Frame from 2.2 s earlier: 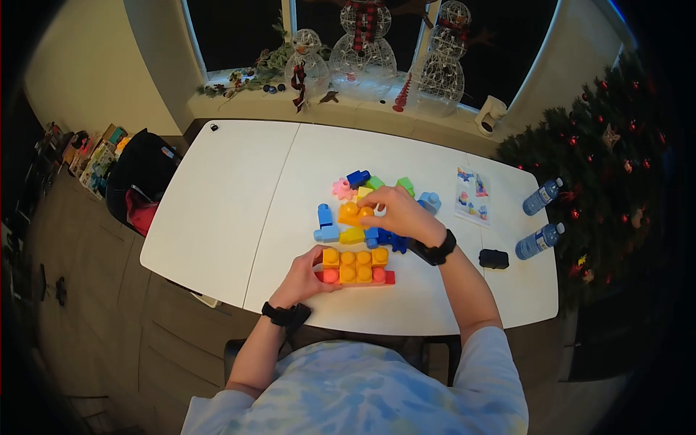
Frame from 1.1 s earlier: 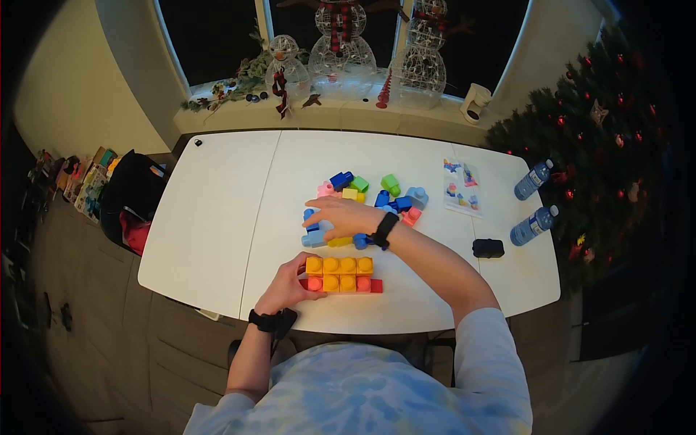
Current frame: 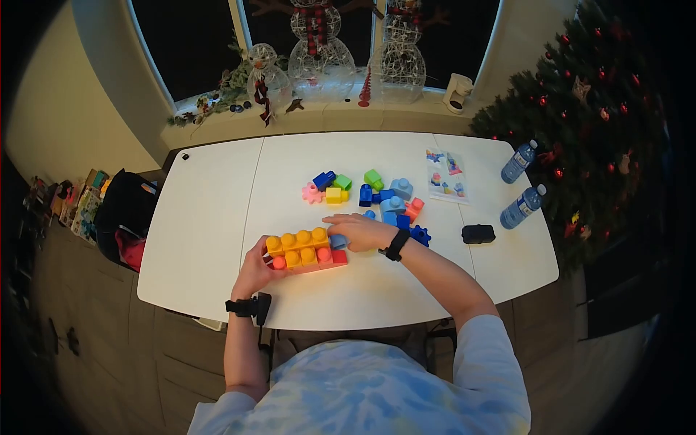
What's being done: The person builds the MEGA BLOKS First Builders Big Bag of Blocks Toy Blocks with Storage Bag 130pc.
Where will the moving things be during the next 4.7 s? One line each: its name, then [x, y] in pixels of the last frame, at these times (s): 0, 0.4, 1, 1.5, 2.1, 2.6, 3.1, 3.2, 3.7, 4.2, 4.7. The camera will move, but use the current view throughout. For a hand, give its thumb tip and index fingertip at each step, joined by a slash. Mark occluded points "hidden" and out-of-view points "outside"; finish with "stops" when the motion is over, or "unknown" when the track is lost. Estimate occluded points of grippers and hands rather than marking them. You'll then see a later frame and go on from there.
block structure with red base: [302, 253] [306, 244] [314, 240] [314, 241] [306, 246] [302, 248] [315, 240] stops
orange two-stud block: [297, 240] [299, 230] [307, 226] [309, 226] hidden hidden [311, 225] [310, 226] [311, 226] hidden hidden
yellow block: [371, 243] [388, 244] [388, 244] [383, 249] [287, 226] stops
dark blue block: [365, 195] [365, 195] [365, 195] [365, 195] [365, 195] [365, 195] [365, 195] [365, 195] [348, 180] [298, 222] [298, 224]
small light blue block: [338, 240] [368, 241] stops
left hand: [291, 268]/[280, 241] [298, 261]/[284, 235] [307, 253]/[292, 221] [297, 237]/[292, 220] stops
right hand: [351, 243]/[328, 236] [394, 231]/[383, 223] [412, 251]/[414, 217] [383, 261]/[384, 237] [292, 225]/[282, 207] [286, 233]/[279, 222] [340, 175]/[344, 166] [353, 181]/[358, 172] [347, 184]/[350, 169] [300, 228]/[296, 210] [301, 223]/[296, 204]

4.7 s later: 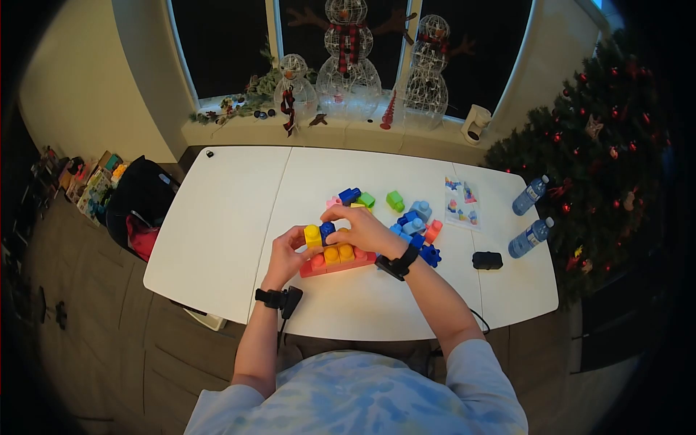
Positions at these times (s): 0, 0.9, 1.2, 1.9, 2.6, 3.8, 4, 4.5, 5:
yellow block: [357, 206] [357, 206] [357, 206] [357, 206] [360, 214] [358, 225] [359, 229] [359, 229] hidden
dark blue block: [349, 196] [359, 204] [344, 226] [344, 230] [342, 231] [342, 230] [342, 230] [343, 231] [336, 228]
green block: [365, 200] [365, 200] [365, 200] [365, 200] [365, 200] [365, 200] [365, 200] [367, 203] [312, 220]
right hand: [330, 232]/[326, 213] [358, 209]/[352, 191] [347, 233]/[337, 206] [344, 238]/[339, 211] [366, 217]/[359, 206] [356, 235]/[350, 214] [362, 206]/[358, 190] [368, 202]/[369, 192] [313, 225]/[307, 206]

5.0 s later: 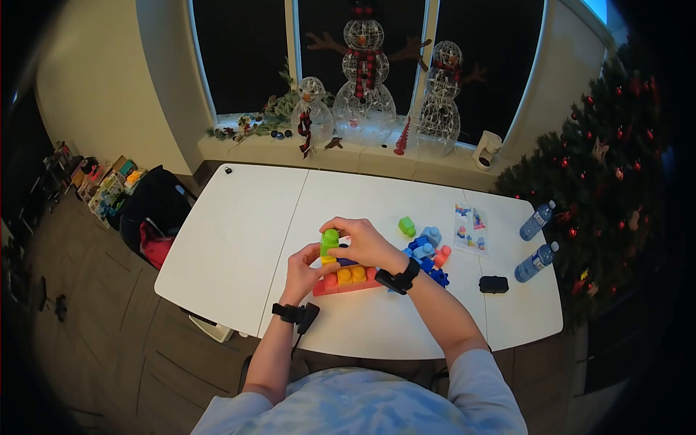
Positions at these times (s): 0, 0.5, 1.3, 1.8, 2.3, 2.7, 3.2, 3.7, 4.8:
dark blue block: [419, 243] [419, 243] [419, 243] [411, 244] [364, 225] [345, 244] stops
dark blue block: [426, 264] [426, 264] [426, 264] [426, 264] [426, 264] [426, 264] [426, 268] [426, 271] [363, 238]
right hand: [330, 246]/[325, 228] [331, 255]/[323, 237] [425, 239]/[421, 233] [417, 241]/[415, 239] [365, 229]/[367, 213] [349, 252]/[349, 232] [352, 252]/[351, 228] [434, 270]/[429, 260] [365, 244]/[361, 222]

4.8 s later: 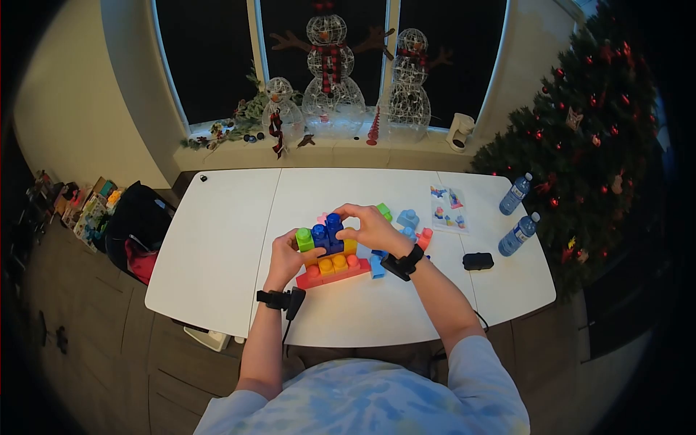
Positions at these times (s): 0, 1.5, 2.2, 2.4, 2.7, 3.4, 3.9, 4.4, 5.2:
green block: [384, 211] [368, 211] [349, 227] stops
pink gear block: [323, 219] [323, 219] [323, 219] [323, 219] [323, 219] [370, 238] stops
right hand: [339, 233]/[333, 211] [369, 211]/[369, 203] [352, 234]/[342, 215] [351, 235]/[342, 217] [347, 201]/[335, 187] [371, 236]/[362, 231] [349, 234]/[341, 217] [405, 191]/[403, 176] [407, 236]/[399, 225]

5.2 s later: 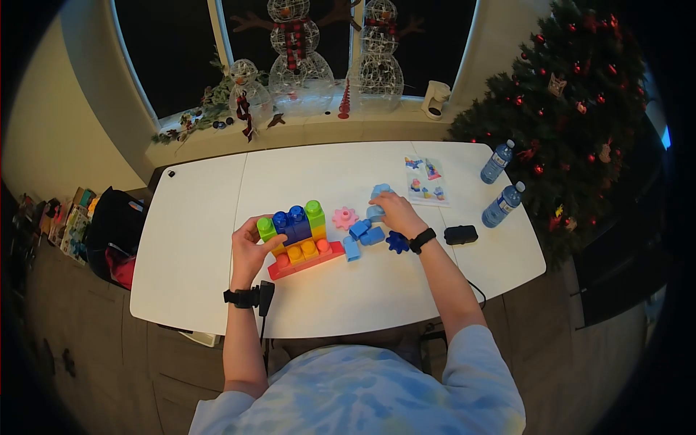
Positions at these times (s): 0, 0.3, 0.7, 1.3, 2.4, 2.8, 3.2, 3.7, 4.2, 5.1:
medium blue block: [360, 228] [360, 228] [360, 228] hidden [350, 204] [296, 203] [293, 205] [297, 207] [296, 206] hidden
medium blue block: [372, 236] [369, 236] [318, 197] [280, 213] [281, 212] [281, 213] [281, 213] [280, 212] [280, 210] hidden
wide light blue block: [375, 212] [375, 212] [375, 212] [375, 212] [375, 212] [375, 212] [375, 212] [375, 212] [369, 201] [280, 203]
left hand: [284, 234]/[274, 216] [285, 234]/[274, 215] [285, 234]/[275, 216] [285, 234]/[275, 217] [284, 227]/[274, 210] [285, 228]/[274, 211] [286, 228]/[274, 211] [287, 227]/[272, 203] [296, 219]/[279, 191] [297, 219]/[278, 196]
right hand: [382, 213]/[371, 203] [376, 235]/[368, 224] [319, 210]/[318, 185] [282, 222]/[276, 203] [352, 210]/[350, 194] [299, 207]/[287, 186] [298, 218]/[286, 199] [358, 173]/[360, 152] [375, 207]/[369, 192] [288, 206]/[270, 180]

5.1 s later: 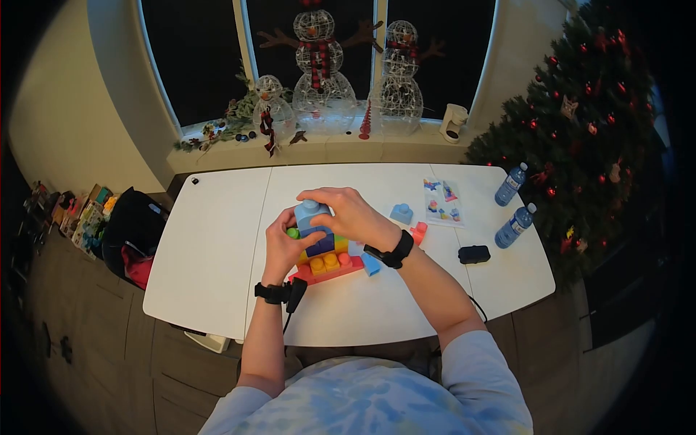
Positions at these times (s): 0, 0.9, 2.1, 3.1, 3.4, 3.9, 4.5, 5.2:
block structure with red base: [323, 257] [323, 256] [322, 257] [329, 209] stops
yellow block: [341, 245] [343, 244] [342, 244] [346, 200] stops
dark blue block: [327, 246] [327, 246] [327, 247] [333, 201] stops
dark blue block: hidden [314, 246] [312, 244] [318, 195] stops
dark blue block: [327, 239] [327, 240] [327, 240] [332, 192] stops
green block: [293, 234] [294, 233] [294, 232] [305, 191] stops
green block: hidden [341, 227] [342, 228] [345, 183] stops
medium blue block: hidden [325, 227] hidden [330, 181] stops
small light blue block: [371, 264] [372, 256] [308, 195] [319, 146] stops
wide light blue block: [311, 214] [313, 213] [312, 214] [321, 167] stops
wide light blue block: [401, 213] [401, 213] [401, 213] [402, 213] [391, 227] [390, 231] [391, 231] [365, 247]
dark blue gear block: [415, 258] [415, 258] [415, 258] [415, 258] [415, 258] [418, 260] [397, 264] [341, 244]
left hand: [323, 231]/[306, 209] [325, 229]/[311, 204] [322, 224]/[310, 205] [321, 204]/[310, 188] [318, 204]/[297, 177] [415, 267]/[419, 245] [396, 264]/[399, 250] [337, 244]/[339, 235]
right hand: [317, 218]/[302, 193] [373, 258]/[371, 242] [320, 205]/[305, 175] [403, 208]/[397, 195] [397, 224]/[387, 223] [426, 250]/[429, 242] [396, 224]/[402, 215] [365, 243]/[362, 229]

